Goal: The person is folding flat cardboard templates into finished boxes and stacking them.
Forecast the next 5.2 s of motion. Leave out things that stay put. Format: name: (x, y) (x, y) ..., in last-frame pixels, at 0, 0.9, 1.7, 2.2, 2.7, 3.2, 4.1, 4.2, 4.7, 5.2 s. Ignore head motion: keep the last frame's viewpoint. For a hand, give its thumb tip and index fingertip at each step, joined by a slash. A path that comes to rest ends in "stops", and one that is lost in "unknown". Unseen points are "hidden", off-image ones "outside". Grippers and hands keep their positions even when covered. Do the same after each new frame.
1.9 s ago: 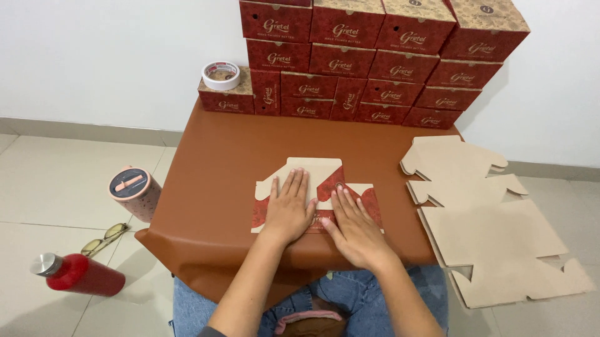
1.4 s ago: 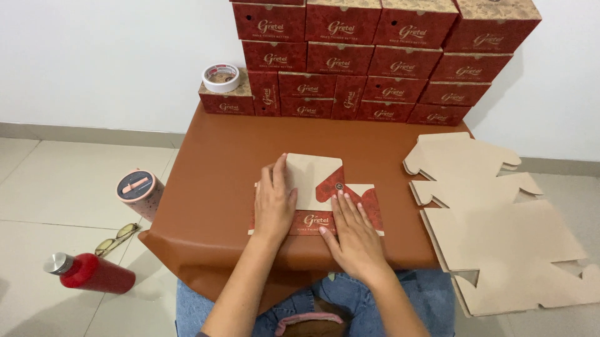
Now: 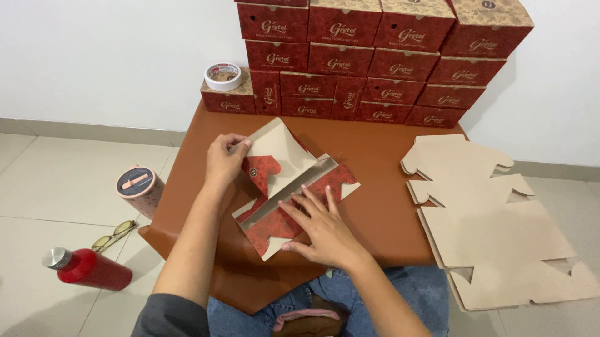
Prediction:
red and tan cardboard box template: (291, 187) (280, 190) (288, 189) (300, 188) (306, 196) (304, 198) (301, 200) (303, 196) (278, 195) (279, 194)
left hand: (248, 146)/(248, 142) (193, 202)/(181, 180) (225, 219)/(184, 178) (288, 231)/(290, 194) (271, 203)/(259, 179) (266, 233)/(251, 207) (292, 240)/(260, 193) (283, 231)/(259, 191) (223, 217)/(202, 179) (245, 207)/(245, 189)
right hand: (283, 250)/(282, 210) (297, 229)/(300, 196) (250, 165)/(246, 142) (277, 130)/(280, 138) (283, 204)/(285, 181) (285, 203)/(286, 182) (332, 241)/(341, 201) (337, 265)/(344, 213) (359, 224)/(355, 209) (356, 233)/(350, 214)

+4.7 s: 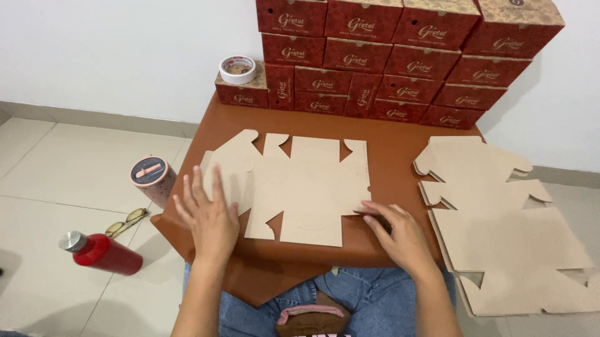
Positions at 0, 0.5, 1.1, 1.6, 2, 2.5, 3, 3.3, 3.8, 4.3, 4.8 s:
red and tan cardboard box template: (289, 187) (290, 186) (306, 183) (313, 183) (314, 178) (316, 181) (315, 181) (316, 182) (312, 180) (311, 178) (320, 174)
left hand: (233, 206)/(213, 168) (255, 197)/(256, 179) (279, 200)/(280, 182) (320, 215)/(334, 185) (319, 214)/(328, 196) (312, 214)/(327, 196) (320, 226)/(319, 196) (283, 224)/(292, 207) (289, 203)/(293, 194) (294, 209)/(279, 174) (248, 177)/(251, 156)
right hand: (369, 220)/(366, 205) (366, 229)/(361, 210) (367, 230)/(367, 225) (373, 198)/(381, 199) (354, 229)/(375, 201) (336, 241)/(343, 210) (357, 236)/(359, 214) (357, 235)/(359, 215) (314, 237)/(314, 208) (335, 227)/(344, 196) (370, 257)/(366, 245)

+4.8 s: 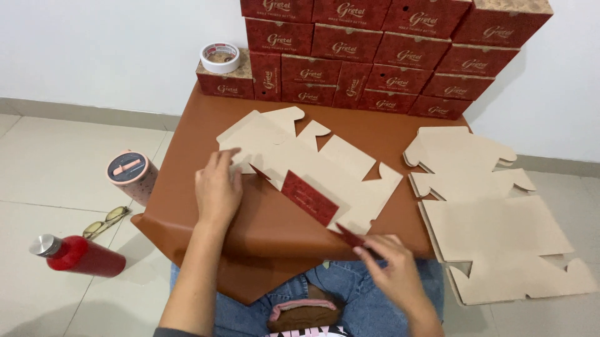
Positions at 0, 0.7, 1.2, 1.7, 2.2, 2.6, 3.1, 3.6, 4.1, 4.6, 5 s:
red and tan cardboard box template: (309, 168) (288, 178) (289, 177) (280, 180) (277, 180) (277, 179) (270, 178) (275, 176) (268, 179) stops
left hand: (235, 173)/(238, 151) (271, 222)/(260, 211) (288, 232)/(277, 206) (294, 222)/(294, 191) (296, 217)/(290, 187) (298, 216)/(288, 184) (303, 224)/(295, 190) (304, 222)/(295, 190) (304, 223)/(295, 189) (305, 222)/(296, 189) (305, 219)/(291, 184)
right hand: (360, 251)/(356, 239) (305, 247)/(309, 226) (350, 222)/(364, 198) (303, 260)/(316, 222) (311, 242)/(321, 218) (346, 194)/(346, 185) (300, 206)/(301, 182) (333, 138)/(331, 143) (283, 161)/(290, 144) (304, 128)/(311, 128) (275, 136)/(279, 125)

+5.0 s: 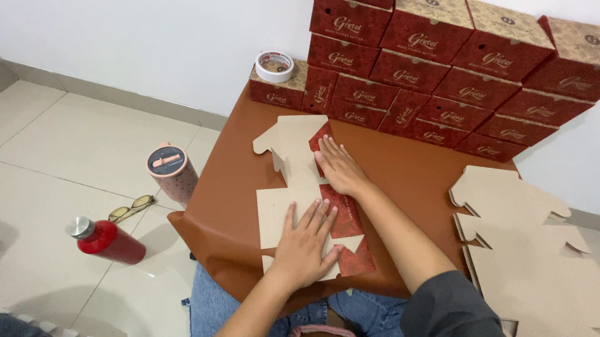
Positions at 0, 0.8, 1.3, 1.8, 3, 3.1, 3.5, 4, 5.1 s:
red and tan cardboard box template: (307, 192) (307, 204) (322, 209) (325, 217) (312, 205) (313, 205) (311, 205) (312, 207) (346, 217)
left hand: (341, 245)/(331, 206) (274, 243)/(300, 206) (284, 250)/(291, 245) (337, 255)/(334, 230) (327, 240)/(334, 243) (329, 240)/(338, 241) (329, 238)/(337, 241) (331, 239)/(337, 243) (294, 227)/(315, 204)
right hand: (318, 153)/(321, 141) (329, 285)/(331, 237) (399, 233)/(408, 208) (393, 301)/(384, 283) (377, 260)/(368, 253) (399, 240)/(384, 236) (375, 254)/(371, 255) (375, 255)/(373, 253) (356, 299)/(346, 278)

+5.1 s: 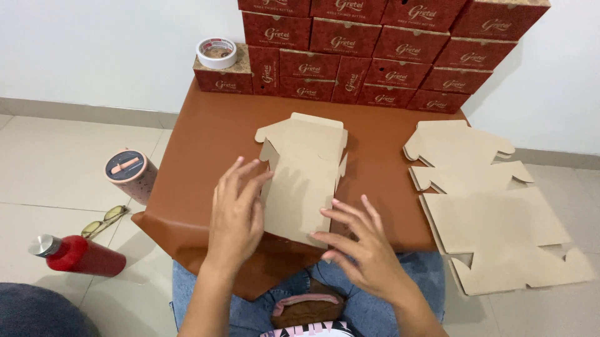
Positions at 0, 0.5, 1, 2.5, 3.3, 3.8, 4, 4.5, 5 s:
red and tan cardboard box template: (302, 183) (304, 171) (306, 170) (312, 169) (316, 173) (308, 168) (301, 170) (297, 176) (303, 179)
left hand: (253, 201)/(270, 175) (287, 239)/(290, 233) (284, 218)/(278, 218) (288, 210)/(286, 212) (282, 210)/(281, 214) (287, 214)/(283, 217) (302, 225)/(300, 218) (317, 235)/(321, 225) (284, 230)/(294, 217)
right hand: (322, 257)/(311, 240) (337, 212)/(333, 207) (316, 206)/(318, 204) (358, 193)/(347, 199) (327, 198)/(322, 199) (310, 209)/(302, 211) (319, 217)/(306, 209) (332, 241)/(326, 225) (325, 240)/(332, 233)

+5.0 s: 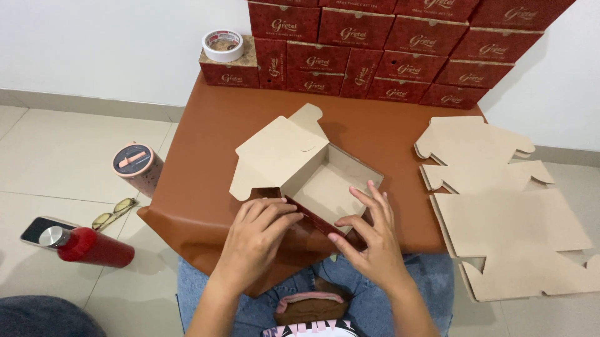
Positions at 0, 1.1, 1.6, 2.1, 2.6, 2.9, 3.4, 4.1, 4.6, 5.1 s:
red and tan cardboard box template: (307, 175) (300, 176) (301, 176) (304, 175) (304, 174) (301, 174) (306, 174) (320, 176) (321, 165) (322, 183)
left hand: (288, 227)/(298, 214) (306, 212)/(315, 201) (301, 213)/(312, 195) (302, 210)/(307, 206) (301, 210)/(306, 208) (308, 221)/(317, 201) (314, 242)/(308, 221) (224, 140)/(245, 139) (270, 122)/(284, 116) (301, 183)/(280, 144)
right hand: (330, 237)/(338, 231) (335, 227)/(333, 229) (334, 228)/(333, 228) (333, 228)/(331, 227) (331, 231)/(329, 230) (331, 228)/(331, 225) (365, 221)/(369, 196) (383, 137)/(369, 135) (370, 115)/(364, 110) (350, 189)/(368, 146)

